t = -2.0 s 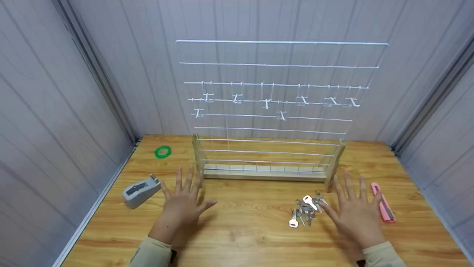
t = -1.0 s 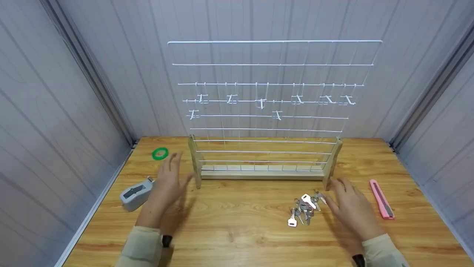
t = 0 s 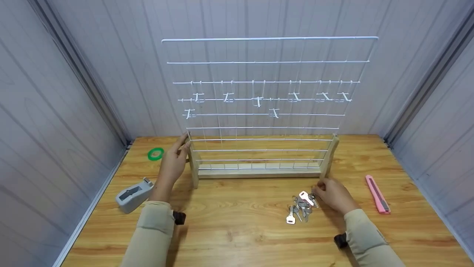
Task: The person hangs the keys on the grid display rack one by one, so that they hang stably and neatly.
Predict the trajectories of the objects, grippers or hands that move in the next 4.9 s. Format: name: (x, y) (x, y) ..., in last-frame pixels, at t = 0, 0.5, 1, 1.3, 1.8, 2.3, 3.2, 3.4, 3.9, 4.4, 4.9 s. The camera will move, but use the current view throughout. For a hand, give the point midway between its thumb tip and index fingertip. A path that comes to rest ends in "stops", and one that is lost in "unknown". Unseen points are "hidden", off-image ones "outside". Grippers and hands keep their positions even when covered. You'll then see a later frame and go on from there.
metal key on a ring: (314, 196) (313, 196) (312, 196) (312, 193) (313, 195) (299, 194) (250, 175) (233, 165) (198, 137) (192, 130) (191, 126)
right hand: (312, 188) (312, 192) (311, 191) (311, 191) (307, 190) (295, 182) (241, 164) (226, 153) (193, 126) (187, 118) (192, 120)

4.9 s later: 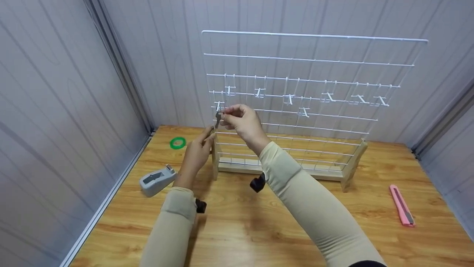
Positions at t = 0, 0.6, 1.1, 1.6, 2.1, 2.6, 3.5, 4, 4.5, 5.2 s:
metal key on a ring: (323, 200) (323, 200) (323, 200) (323, 200) (320, 199) (316, 197) (315, 197) (302, 189) (281, 178) (252, 154)
right hand: (221, 112) (238, 129) (276, 149) (310, 175) (317, 195) (314, 197) (312, 195) (296, 183) (276, 172) (248, 147)

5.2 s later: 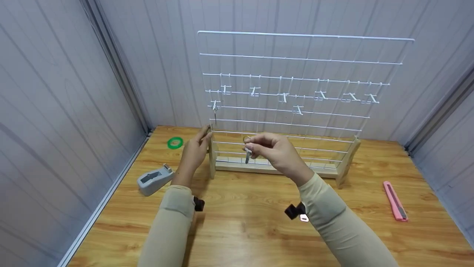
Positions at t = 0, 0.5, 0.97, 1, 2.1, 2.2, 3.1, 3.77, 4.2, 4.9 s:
metal key on a ring: (248, 152) (233, 126) (224, 107) (224, 108) (225, 102) stops
right hand: (244, 145) (230, 119) (221, 98) (221, 97) (238, 113) (246, 122) (320, 198) (316, 199) (316, 200) (315, 194)

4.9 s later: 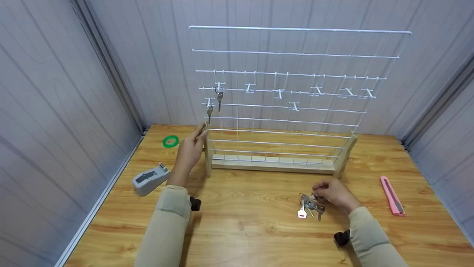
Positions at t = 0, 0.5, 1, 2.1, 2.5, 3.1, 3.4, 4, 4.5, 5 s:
metal key on a ring: (315, 197) (311, 194) (289, 177) (250, 124) (244, 106) (244, 101) (247, 100) stops
right hand: (312, 191) (308, 187) (290, 171) (250, 112) (246, 92) (247, 90) (251, 95) (274, 131) (297, 174) (300, 193)

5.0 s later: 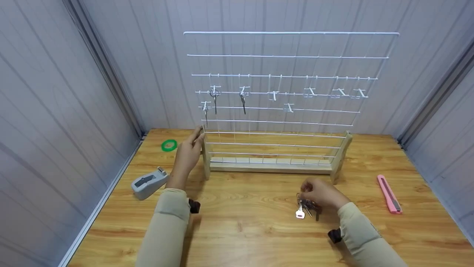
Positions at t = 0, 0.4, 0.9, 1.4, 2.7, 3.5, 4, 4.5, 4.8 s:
metal key on a ring: (302, 200) (302, 200) (302, 200) (302, 198) (273, 144) (275, 112) (273, 109) stops
right hand: (298, 194) (297, 196) (298, 198) (296, 193) (272, 134) (275, 102) (272, 100) (275, 107) (283, 115)

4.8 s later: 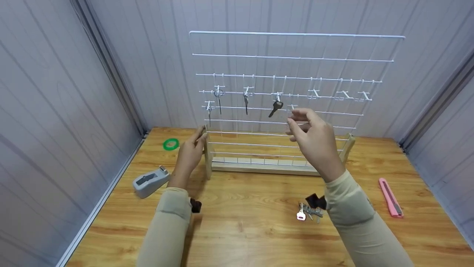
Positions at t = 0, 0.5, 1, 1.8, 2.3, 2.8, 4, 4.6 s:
metal key on a ring: (301, 214) (301, 214) (301, 214) (299, 215) (300, 216) (302, 223) (289, 214) (284, 191)
right hand: (286, 116) (297, 160) (301, 208) (297, 216) (298, 216) (297, 221) (288, 209) (282, 184)

